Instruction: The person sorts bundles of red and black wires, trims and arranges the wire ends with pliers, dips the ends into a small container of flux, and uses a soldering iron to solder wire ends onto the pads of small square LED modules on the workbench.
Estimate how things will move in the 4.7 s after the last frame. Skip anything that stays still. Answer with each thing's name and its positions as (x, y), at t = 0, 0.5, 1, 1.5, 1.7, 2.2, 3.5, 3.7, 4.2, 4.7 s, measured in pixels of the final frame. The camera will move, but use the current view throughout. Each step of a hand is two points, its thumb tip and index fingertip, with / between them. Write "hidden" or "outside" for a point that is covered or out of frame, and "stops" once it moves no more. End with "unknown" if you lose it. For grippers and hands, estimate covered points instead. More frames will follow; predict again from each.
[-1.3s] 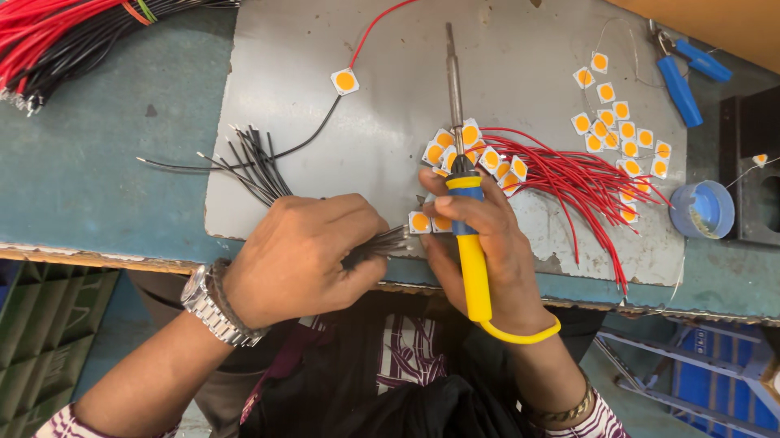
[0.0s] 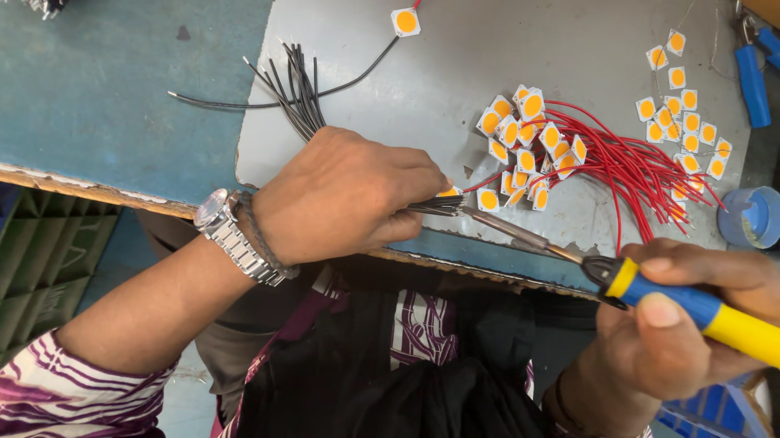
yellow and blue soldering iron: (624, 280) (605, 271) (600, 262) (609, 253) (604, 251) (623, 254) (774, 246) (674, 225) (533, 185) (518, 170)
small bunch of black wires: (322, 136) (322, 134) (320, 136) (322, 136) (321, 135) (322, 134) (176, 59) (234, 79) (307, 146) (325, 159)
square LED module with red lead: (448, 190) (450, 191) (450, 191) (449, 191) (450, 191) (450, 192) outside (359, 5) (386, 31) (386, 31)
square LED module with red lead: (487, 200) (487, 200) (487, 200) (487, 200) (487, 200) (487, 200) (487, 200) (487, 200) (471, 193) (458, 200)
left hand: (412, 220)/(428, 191) (413, 217)/(427, 191) (411, 213)/(428, 190) (412, 213)/(425, 192) (413, 215)/(423, 195) (412, 212)/(419, 197) (240, 38)/(215, 30) (346, 73)/(308, 53) (413, 181)/(422, 155) (411, 221)/(417, 204)
right hand: (674, 314)/(674, 278) (641, 290)/(647, 272) (642, 268)/(668, 258) (660, 264)/(691, 253) (649, 262)/(668, 254) (682, 262)/(700, 254) (756, 330)/outside (662, 290)/(722, 241) (494, 217)/(509, 199) (456, 212)/(490, 188)

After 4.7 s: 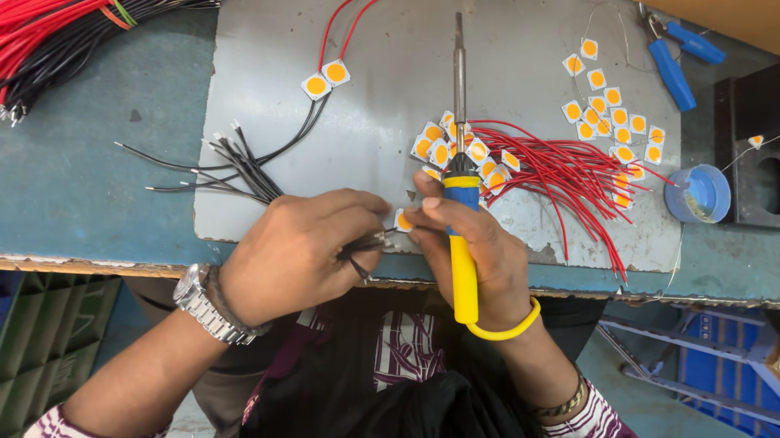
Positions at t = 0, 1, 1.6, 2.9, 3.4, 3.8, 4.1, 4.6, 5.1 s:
yellow and blue soldering iron: (461, 184) (625, 306) (559, 279) (552, 272) (562, 276) (552, 272) (547, 270) (586, 268) (687, 235)
small bunch of black wires: (278, 201) (284, 197) (290, 196) (288, 195) (288, 195) (288, 195) (288, 194) (287, 193) (254, 206)
square LED module with red lead: (405, 220) (405, 221) (407, 220) (407, 220) (408, 220) (408, 220) (408, 221) (407, 222) (384, 238)
left hand: (370, 245)/(371, 229) (378, 268)/(384, 224) (382, 263)/(384, 225) (382, 269)/(385, 224) (384, 265)/(384, 226) (384, 263)/(386, 225) (381, 259)/(384, 225) (382, 260)/(383, 226) (351, 296)/(341, 261)
right hand: (415, 231)/(434, 204) (685, 333)/(666, 313) (588, 296)/(607, 282) (580, 284)/(595, 267) (585, 288)/(602, 276) (580, 284)/(594, 270) (579, 278)/(590, 266) (631, 282)/(639, 265) (715, 303)/(729, 245)

